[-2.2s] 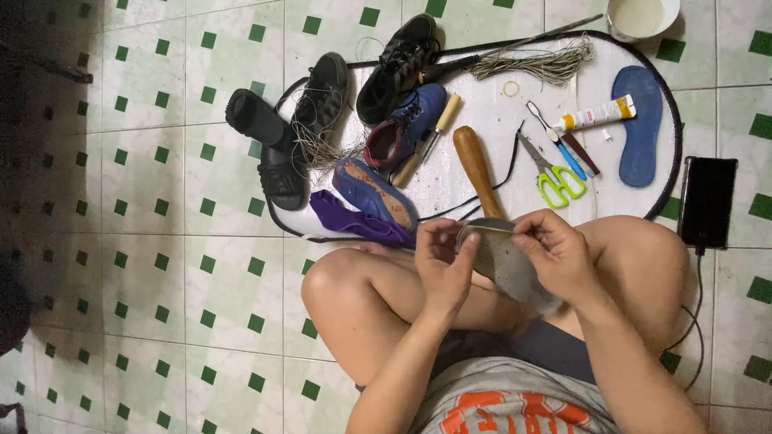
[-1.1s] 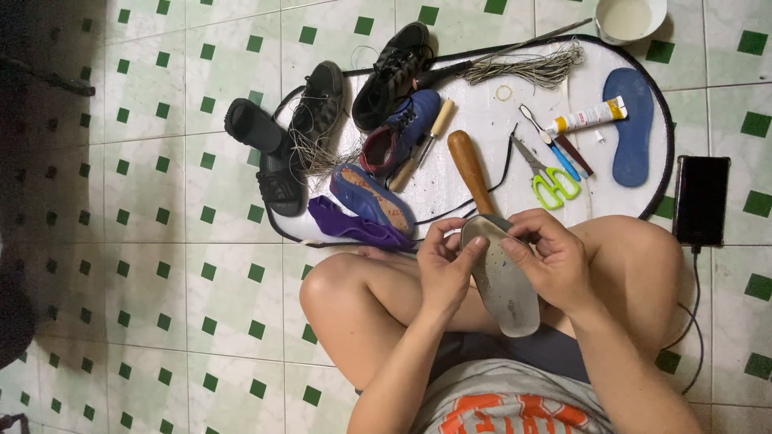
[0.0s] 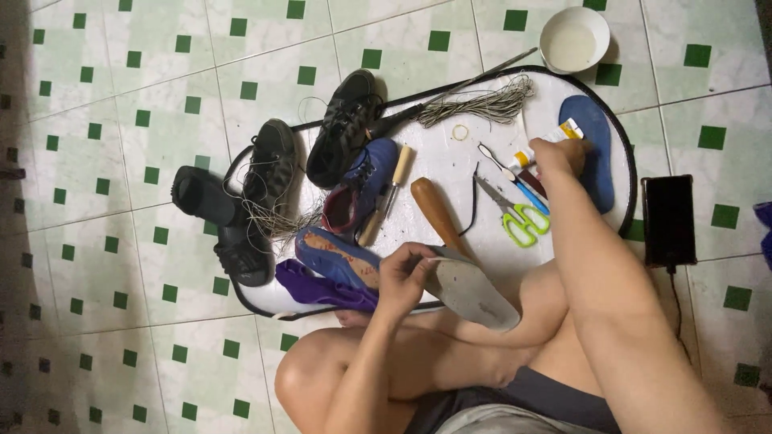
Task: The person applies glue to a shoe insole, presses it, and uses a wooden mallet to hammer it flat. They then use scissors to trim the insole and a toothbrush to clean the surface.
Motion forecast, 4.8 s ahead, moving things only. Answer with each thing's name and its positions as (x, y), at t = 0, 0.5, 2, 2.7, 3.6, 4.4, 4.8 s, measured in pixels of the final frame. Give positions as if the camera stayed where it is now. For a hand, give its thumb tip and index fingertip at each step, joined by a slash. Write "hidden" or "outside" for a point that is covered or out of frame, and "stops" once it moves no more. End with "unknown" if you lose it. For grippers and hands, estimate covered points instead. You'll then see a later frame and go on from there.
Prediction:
grey perforated shoe insole: (468, 289) (465, 285) (466, 315) stops
white and yellow glue tube: (546, 146) (564, 138) (498, 218) (505, 227) (521, 236) (533, 241) (543, 246)
left hand: (434, 259)/(433, 259) (435, 258)/(433, 260) (441, 288)/(439, 286) (441, 288)/(441, 285) (439, 285)/(438, 285) (439, 283)/(432, 283) (437, 282)/(430, 282)
right hand: (537, 146)/(570, 150) (555, 132)/(563, 142) (498, 250)/(502, 220) (497, 260)/(504, 229) (502, 272)/(510, 239) (503, 274)/(506, 248) (510, 280)/(516, 254)

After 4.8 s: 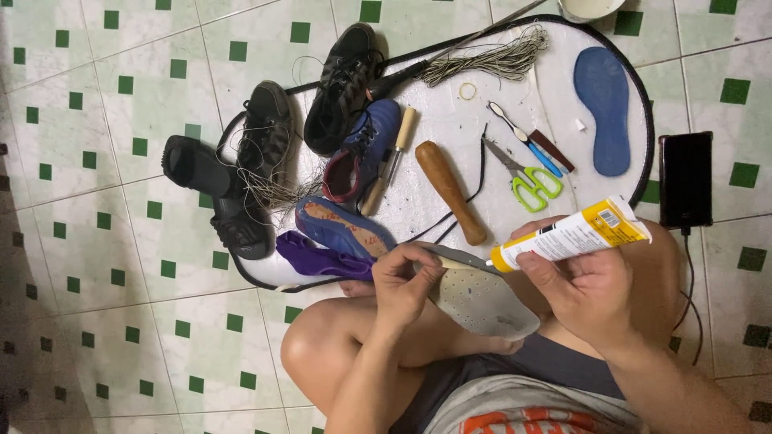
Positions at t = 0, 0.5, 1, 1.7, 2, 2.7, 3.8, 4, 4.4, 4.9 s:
grey perforated shoe insole: (478, 298) (476, 301) (471, 312) (469, 314) (469, 313) (461, 296) (423, 254) (428, 253) (445, 256) (481, 295)
white and yellow glue tube: (569, 236) (578, 221) (528, 210) (516, 215) (522, 220) (564, 208) (556, 95) (556, 96) (553, 81) (553, 81)
left hand: (441, 266)/(433, 266) (441, 268)/(430, 266) (455, 278)/(442, 277) (452, 277)/(441, 273) (450, 277)/(439, 271) (441, 264)/(425, 231) (404, 236)/(394, 220) (406, 240)/(395, 223) (420, 249)/(405, 234) (470, 288)/(441, 267)
right hand: (523, 266)/(529, 237) (538, 254)/(546, 221) (496, 242)/(504, 215) (487, 244)/(493, 217) (491, 248)/(497, 220) (537, 231)/(549, 203) (553, 102)/(564, 99) (554, 105)/(573, 95) (463, 280)/(454, 239) (483, 289)/(483, 283)

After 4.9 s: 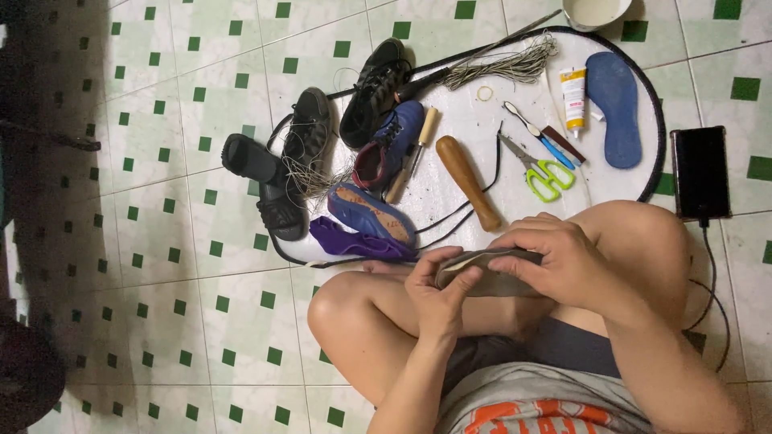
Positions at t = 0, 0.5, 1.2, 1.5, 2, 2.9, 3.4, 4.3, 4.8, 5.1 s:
grey perforated shoe insole: (492, 272) (492, 203) (473, 161) (473, 163) (473, 165) (471, 166) (488, 150) (512, 142) (518, 154) (516, 159)
left hand: (484, 269)/(459, 251) (477, 204)/(470, 185) (463, 162)/(460, 150) (465, 165)/(462, 153) (461, 167)/(462, 152) (443, 164)/(459, 153) (432, 164)/(453, 148) (462, 181)/(447, 140) (477, 181)/(473, 174) (464, 179)/(471, 164)
right hand: (492, 262)/(494, 259) (497, 200)/(494, 189) (473, 161)/(471, 149) (474, 163)/(471, 152) (477, 161)/(473, 152) (478, 161)/(474, 152) (453, 165)/(461, 154) (505, 145)/(495, 143) (486, 169)/(477, 168) (507, 154)/(506, 159)

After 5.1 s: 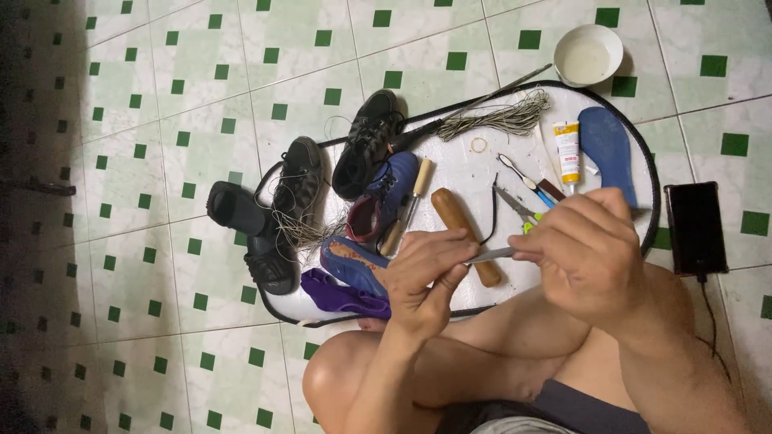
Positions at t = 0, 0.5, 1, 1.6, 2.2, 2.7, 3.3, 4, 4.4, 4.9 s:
grey perforated shoe insole: (525, 247) (520, 244) (523, 252) (515, 254) (497, 260) (492, 258) (502, 252) (501, 268) stops
left hand: (470, 267)/(477, 251) (481, 265)/(487, 259) (473, 268)/(458, 240) (477, 285)/(455, 226) (476, 255)/(473, 255) (476, 254)/(480, 250) (460, 254)/(470, 229) (456, 257)/(478, 247) (448, 260)/(477, 256) (463, 277)/(467, 262)
right hand: (514, 239)/(514, 247) (503, 250)/(493, 251) (525, 241)/(522, 247) (493, 246)/(497, 252) (476, 257)/(478, 250) (497, 243)/(497, 246) (549, 224)/(548, 213) (526, 243)/(523, 238) (530, 249)/(519, 237) (536, 264)/(528, 253)

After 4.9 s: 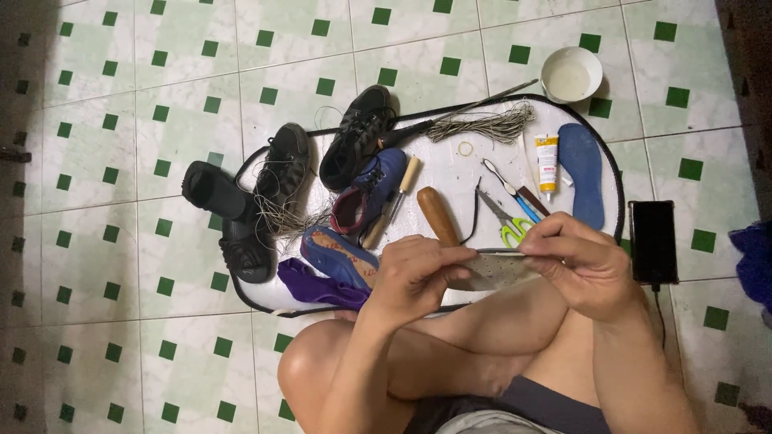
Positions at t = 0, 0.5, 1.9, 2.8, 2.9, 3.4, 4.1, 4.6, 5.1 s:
grey perforated shoe insole: (495, 269) (494, 271) (468, 265) (465, 302) stops
white and yellow glue tube: (546, 164) (546, 164) (552, 171) (573, 213) (568, 218) (570, 227) (567, 229) (568, 230) (575, 231)
left hand: (464, 272)/(471, 257) (464, 269)/(476, 253) (454, 254)/(460, 251) (450, 288)/(458, 275) stops
right hand: (530, 265)/(525, 253) (527, 249)/(517, 251) (541, 180)/(554, 187) (553, 241)/(547, 219) (544, 246)/(541, 223) (536, 254)/(539, 235) (526, 254)/(531, 240) stops

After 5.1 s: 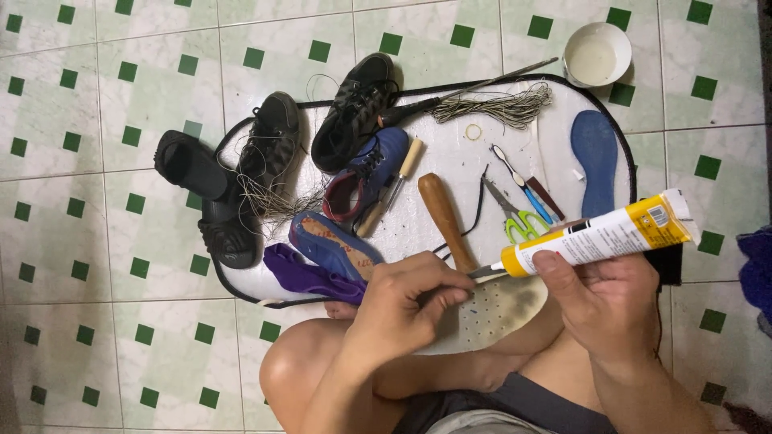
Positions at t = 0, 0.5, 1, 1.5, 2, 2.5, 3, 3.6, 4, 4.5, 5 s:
white and yellow glue tube: (597, 236) (597, 234) (600, 233) (604, 231) (609, 232) (612, 224) (574, 222) (573, 217) (570, 218) (563, 220) (578, 225)
left hand: (459, 297)/(471, 290) (456, 295)/(466, 286) (456, 294)/(470, 285) (457, 294)/(470, 286) (455, 293)/(468, 285) (460, 295)/(462, 287) (449, 288)/(454, 283) (449, 288)/(457, 277) (445, 287)/(458, 279) stops
right hand: (544, 262)/(554, 241) (544, 262)/(557, 236) (545, 259)/(555, 236) (547, 258)/(559, 234) (553, 257)/(563, 236) (558, 255)/(564, 227) (529, 258)/(533, 233) (532, 249)/(534, 228) (527, 250)/(529, 229) (516, 252)/(522, 232) (533, 249)/(547, 223)

